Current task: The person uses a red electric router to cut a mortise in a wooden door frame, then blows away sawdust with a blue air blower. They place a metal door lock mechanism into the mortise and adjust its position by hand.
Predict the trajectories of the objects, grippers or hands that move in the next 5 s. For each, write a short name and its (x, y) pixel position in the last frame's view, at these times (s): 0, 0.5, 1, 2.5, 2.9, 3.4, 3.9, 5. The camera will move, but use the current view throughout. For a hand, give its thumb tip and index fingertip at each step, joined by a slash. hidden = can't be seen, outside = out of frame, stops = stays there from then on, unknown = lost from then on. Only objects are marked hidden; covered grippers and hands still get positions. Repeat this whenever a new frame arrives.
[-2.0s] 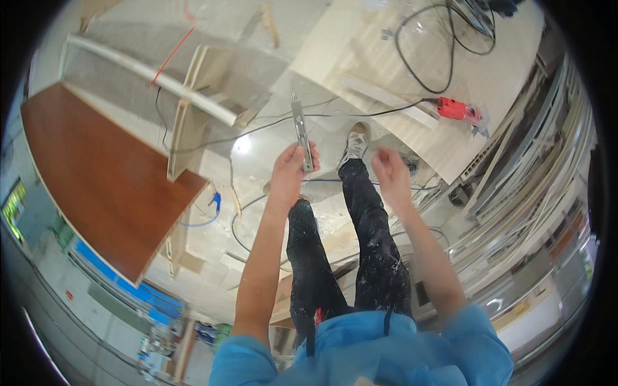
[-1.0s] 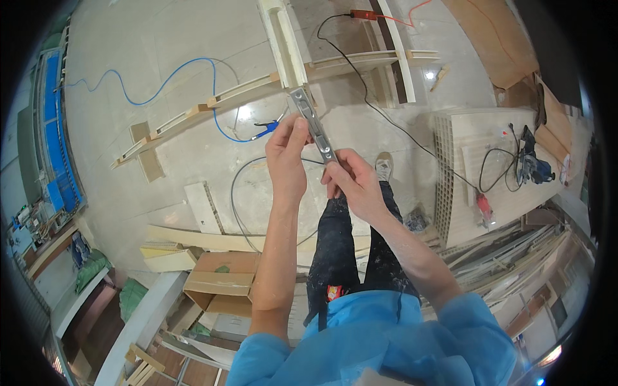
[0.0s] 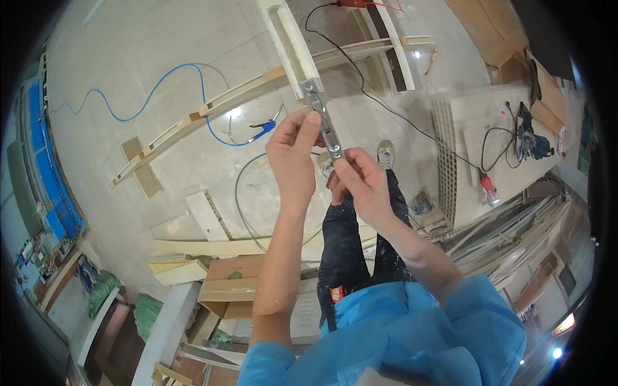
silver metal door lock bolt: (323, 121) (297, 81) (295, 69) (297, 62) (292, 77) (294, 92) (304, 82) (302, 73)
left hand: (312, 116)/(320, 114) (315, 132)/(286, 106) (325, 128)/(298, 81) (280, 34)/(273, 39) (273, 38)/(275, 50) (262, 31)/(267, 44) (284, 28)/(266, 27) (280, 29)/(276, 33)
right hand: (339, 161)/(333, 166) (317, 123)/(315, 127) (318, 110)/(309, 72) (294, 32)/(301, 31) (292, 36)/(296, 39) (313, 84)/(315, 75) (307, 95)/(315, 75) (311, 90)/(317, 78)

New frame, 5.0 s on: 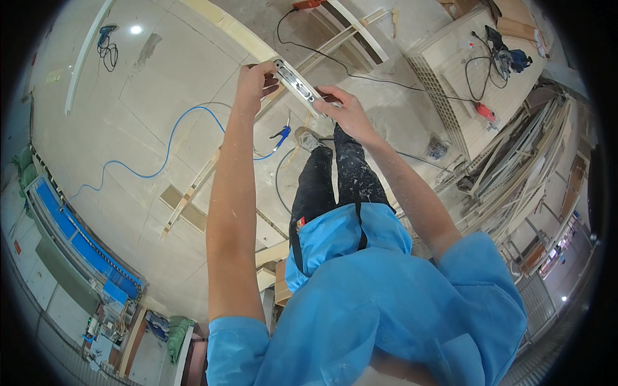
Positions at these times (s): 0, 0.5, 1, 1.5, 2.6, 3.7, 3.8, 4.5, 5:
left hand: (275, 67)/(271, 68) (277, 178)/(276, 178) (282, 189)/(281, 188) (285, 179)/(284, 177) (281, 179)/(280, 177) (278, 220)/(274, 222) (271, 232)/(270, 237) (278, 246)/(277, 254) (265, 140)/(277, 120)
right hand: (316, 104)/(315, 92) (332, 111)/(331, 109) (325, 109)/(321, 113) (319, 105)/(319, 108) (318, 106)/(318, 112) (399, 164)/(409, 162) (395, 171)/(400, 172) (417, 218)/(423, 219) (385, 112)/(363, 90)

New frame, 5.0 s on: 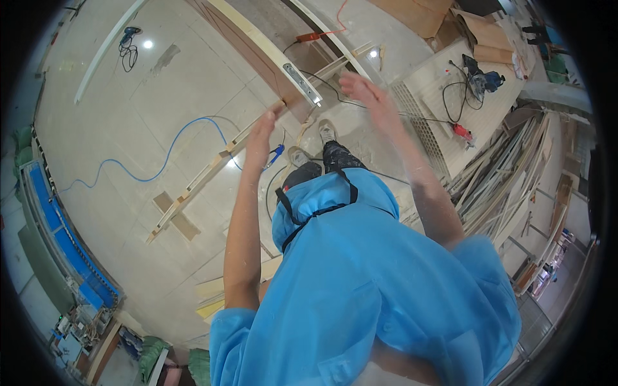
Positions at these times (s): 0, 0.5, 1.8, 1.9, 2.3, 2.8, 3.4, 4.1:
left hand: (269, 125)/(279, 116) (275, 233)/(278, 236) (242, 121)/(251, 116) (220, 98)/(237, 89) (277, 222)/(279, 224) (254, 134)/(262, 134) (287, 139)/(285, 138) (283, 88)/(285, 99)
right hand: (362, 98)/(347, 87) (383, 206)/(383, 209) (377, 82)/(372, 78) (388, 59)/(380, 56) (375, 212)/(380, 210) (365, 105)/(353, 105) (330, 132)/(330, 131) (367, 153)/(368, 157)

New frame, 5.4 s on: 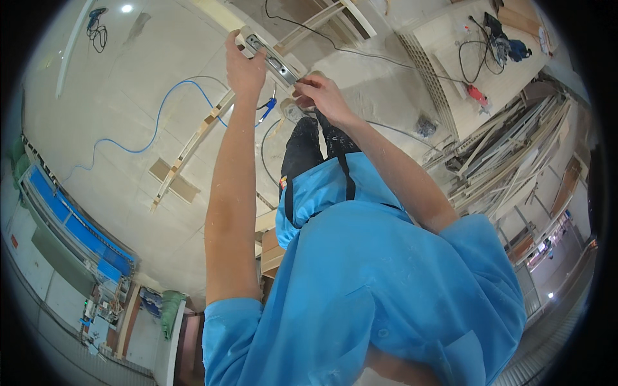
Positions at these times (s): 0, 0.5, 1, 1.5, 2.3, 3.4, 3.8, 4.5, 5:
left hand: (264, 50)/(236, 35) (261, 49)/(237, 35) (262, 49)/(237, 34) (263, 51)/(238, 37) (268, 51)/(240, 49) (289, 212)/(301, 213) (186, 238)/(191, 220) (224, 218)/(231, 213) (217, 159)/(220, 155)
right hand: (298, 84)/(295, 86) (293, 81)/(288, 83) (293, 81)/(289, 83) (294, 84)/(291, 86) (308, 82)/(306, 85) (362, 109)/(367, 112) (227, 116)/(236, 114) (224, 89)/(229, 78) (210, 167)/(204, 168)

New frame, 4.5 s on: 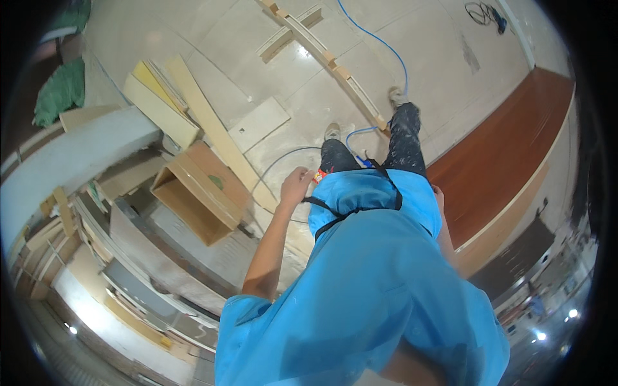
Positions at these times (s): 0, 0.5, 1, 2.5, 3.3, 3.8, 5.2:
left hand: (314, 172)/(309, 170) (354, 139)/(354, 139) (356, 122)/(354, 121) (284, 148)/(284, 150) (399, 173)/(394, 172) (438, 237)/(433, 221) (436, 241)/(435, 224)
right hand: (426, 182)/(428, 181) (319, 102)/(314, 88) (292, 112)/(282, 100) (269, 106)/(283, 121) (369, 232)/(365, 231) (380, 280)/(374, 282) (479, 234)/(467, 238)

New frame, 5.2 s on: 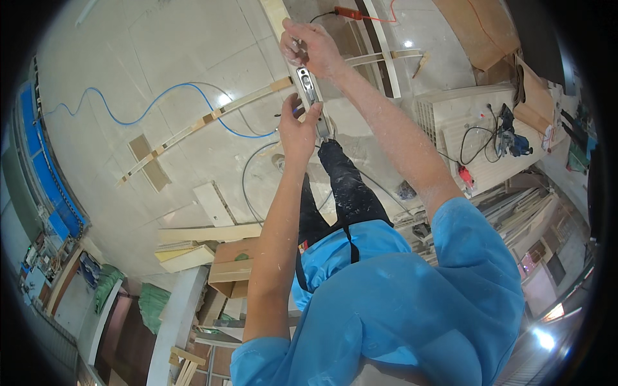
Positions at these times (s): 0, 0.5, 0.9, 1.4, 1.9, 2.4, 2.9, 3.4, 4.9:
right hand: (286, 21)/(298, 49) (285, 26)/(302, 54) (273, 15)/(284, 36) (255, 10)/(257, 15) (297, 59)/(290, 50) (302, 69)/(298, 64) (313, 69)/(300, 64) (314, 79)/(297, 68) (314, 73)/(298, 55)

